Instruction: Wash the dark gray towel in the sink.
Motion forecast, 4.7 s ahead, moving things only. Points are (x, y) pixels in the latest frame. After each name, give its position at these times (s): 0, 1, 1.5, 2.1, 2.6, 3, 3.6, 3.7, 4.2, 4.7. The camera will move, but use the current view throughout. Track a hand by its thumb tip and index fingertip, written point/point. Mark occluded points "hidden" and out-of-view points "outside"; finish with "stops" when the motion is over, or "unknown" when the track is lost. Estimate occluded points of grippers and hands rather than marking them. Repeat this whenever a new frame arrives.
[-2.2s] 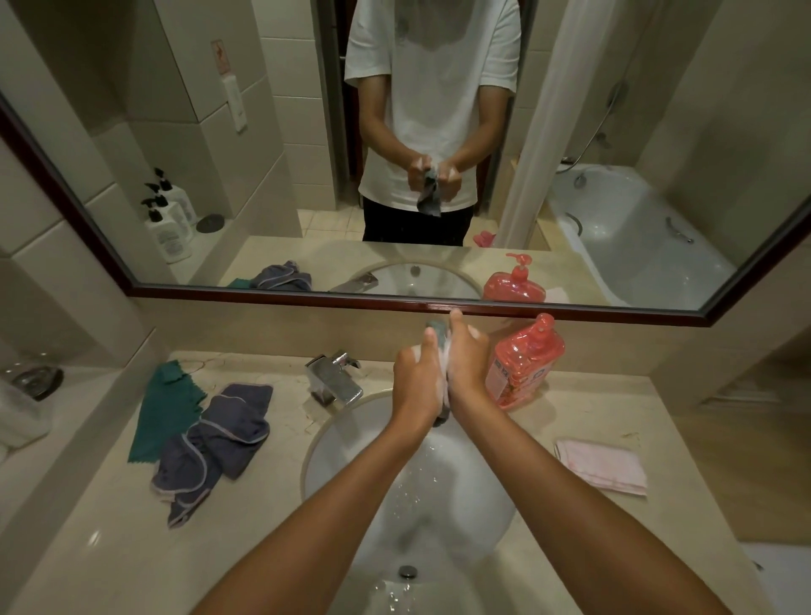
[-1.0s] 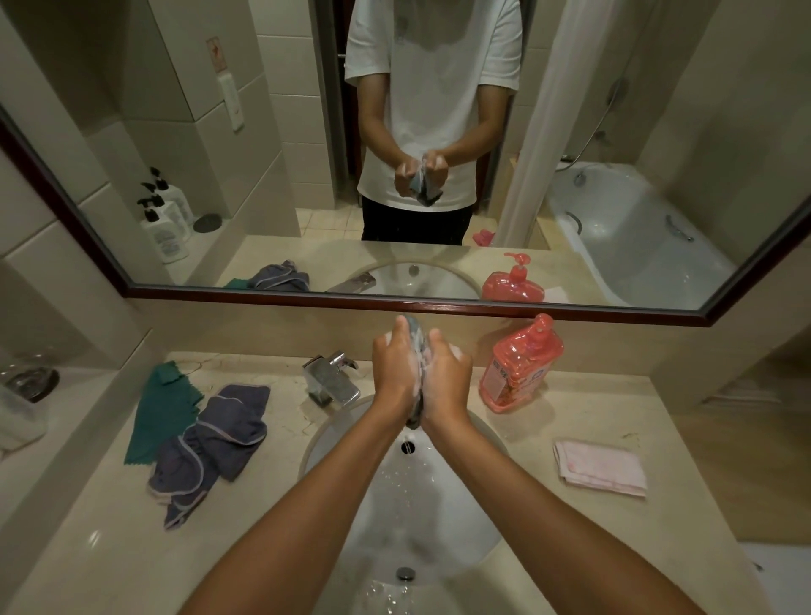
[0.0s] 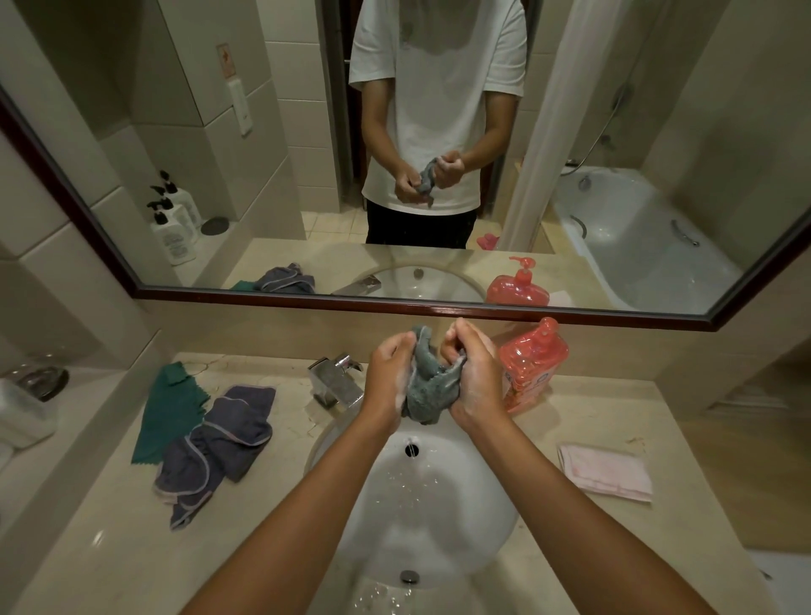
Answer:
dark gray towel: (431, 379) (435, 374) (445, 372) (428, 380) (440, 381) (437, 379) (435, 391) (446, 382) (435, 394) (414, 436)
left hand: (414, 333)/(431, 346) (423, 325)/(432, 368) (429, 326)/(441, 372) (420, 330)/(429, 361) (426, 334)/(437, 367) (429, 330)/(441, 367) (418, 343)/(430, 368) (432, 358)/(446, 367) (421, 375)/(434, 381) (399, 399)/(410, 428)
right hand: (452, 323)/(447, 338) (448, 317)/(440, 350) (446, 315)/(446, 349) (435, 335)/(423, 359) (445, 327)/(441, 351) (446, 332)/(437, 357) (457, 333)/(450, 353) (475, 327)/(465, 346) (443, 373)/(430, 387) (418, 407)/(415, 427)

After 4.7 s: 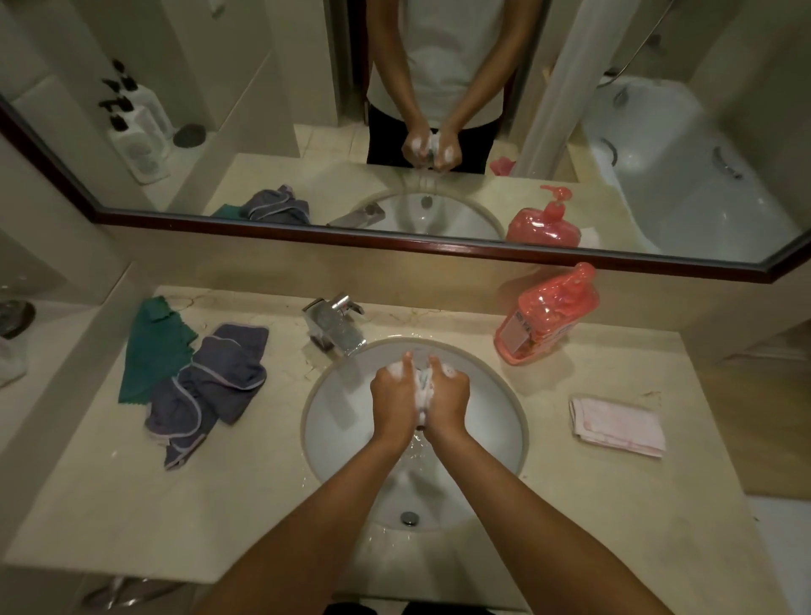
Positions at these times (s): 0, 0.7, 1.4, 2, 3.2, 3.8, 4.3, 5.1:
dark gray towel: (421, 393) (422, 384) (414, 348) (448, 347) (449, 343) (442, 355) (461, 347) (453, 341)
left hand: (404, 352)/(416, 385) (414, 365)/(420, 352) (394, 312)/(399, 338) (453, 348)/(447, 345) (412, 291)/(435, 307) (429, 286)/(448, 327) (446, 281)/(465, 320) (432, 260)/(455, 303)
right hand: (425, 360)/(422, 383) (426, 355)/(407, 359) (421, 333)/(427, 317) (470, 303)/(466, 312) (492, 300)/(478, 307) (462, 305)/(436, 333) (475, 275)/(455, 302) (470, 283)/(445, 302)

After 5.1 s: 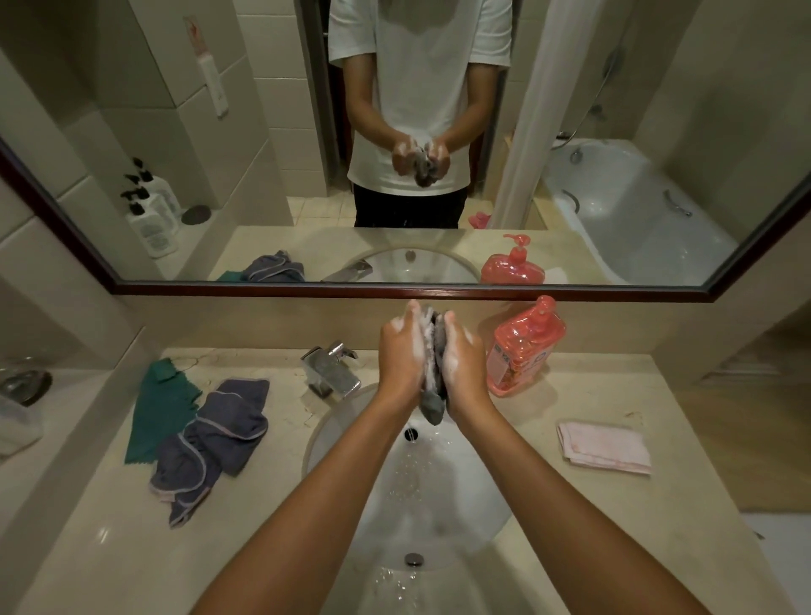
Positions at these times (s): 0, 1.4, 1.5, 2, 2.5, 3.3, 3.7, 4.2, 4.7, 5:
dark gray towel: (433, 366) (441, 360) (428, 365) (428, 362) (438, 377) (414, 378) (401, 395) (372, 402) stops
left hand: (410, 300)/(432, 334) (414, 319)/(428, 358) (404, 312)/(417, 348) (417, 316)/(434, 342) (419, 319)/(435, 340) (390, 309)/(406, 330) (392, 341)/(395, 365) (358, 344)/(370, 372) (357, 345)/(367, 371) (347, 351)/(362, 377)
right hand: (443, 316)/(423, 334) (445, 315)/(433, 342) (434, 327)/(416, 349) (437, 334)/(423, 341) (450, 316)/(451, 343) (422, 326)/(407, 359) (412, 341)/(394, 361) (381, 341)/(375, 375) (379, 343)/(373, 378) (371, 348)/(363, 381)

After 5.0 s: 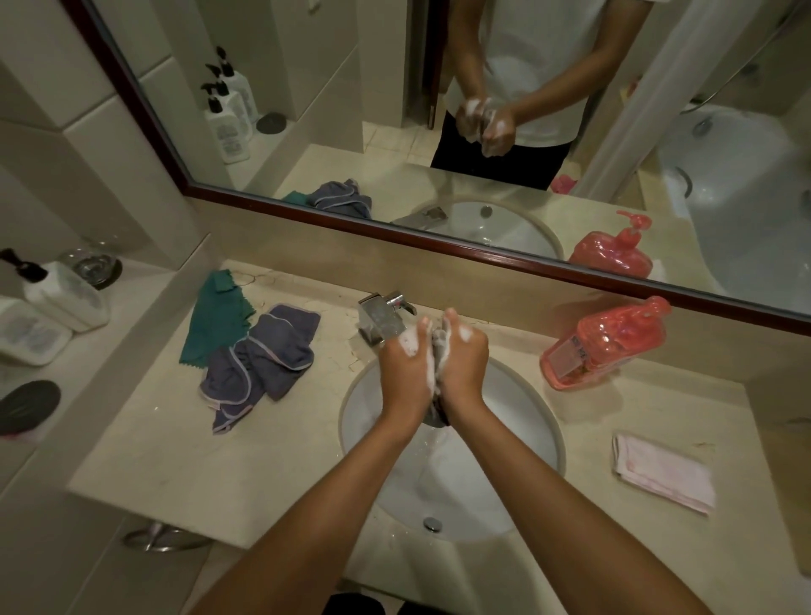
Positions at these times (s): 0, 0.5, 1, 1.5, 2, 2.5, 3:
dark gray towel: (438, 372) (412, 369) (440, 375) (409, 394) (396, 404) (405, 391) (401, 390)
left hand: (419, 313)/(431, 345) (401, 299)/(420, 328) (427, 321)/(443, 352) (374, 358)/(380, 375) (371, 372)/(385, 379) (380, 363)/(395, 370) (377, 360)/(394, 368)
right hand: (445, 315)/(430, 350) (425, 332)/(403, 363) (452, 312)/(438, 346) (440, 363)/(433, 371) (441, 331)/(431, 333) (413, 309)/(406, 313) (421, 303)/(411, 304)

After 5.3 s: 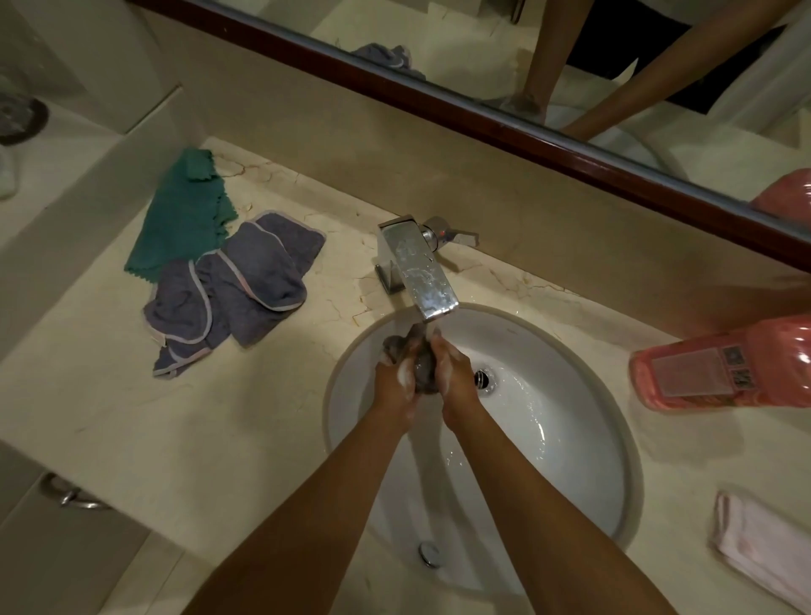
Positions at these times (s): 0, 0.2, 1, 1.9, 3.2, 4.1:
dark gray towel: (419, 360) (424, 364) (423, 353) (413, 358) (421, 342) (429, 340)
right hand: (435, 337)/(414, 349) (438, 343)/(411, 355) (438, 324)/(425, 332) (419, 323)/(416, 352) (438, 316)/(430, 322) (446, 328)/(430, 332)

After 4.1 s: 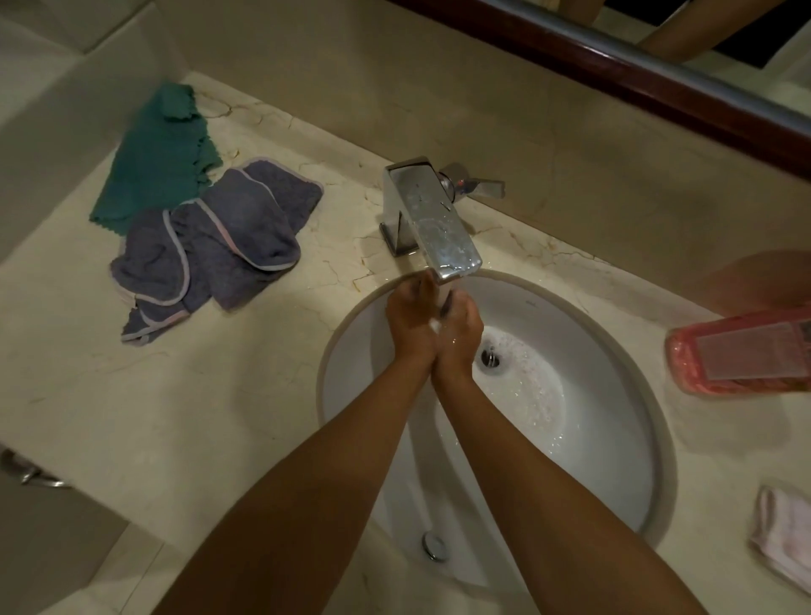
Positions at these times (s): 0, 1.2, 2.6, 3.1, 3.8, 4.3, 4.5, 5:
dark gray towel: (438, 311) (431, 320) (449, 314) (432, 333) (435, 330) (448, 349) (452, 344) (467, 342)
left hand: (426, 282)/(437, 289) (415, 302)/(436, 307) (424, 281)/(445, 289) (420, 317)/(440, 310) (399, 288)/(420, 303) (437, 296)/(446, 308) (415, 295)/(434, 305) (417, 297)/(431, 305)
right hand: (458, 297)/(440, 301) (451, 288)/(437, 307) (461, 286)/(451, 284) (446, 293)/(435, 302) (456, 304)/(442, 321) (468, 304)/(447, 311) (479, 307)/(462, 311) (493, 316)/(487, 308)

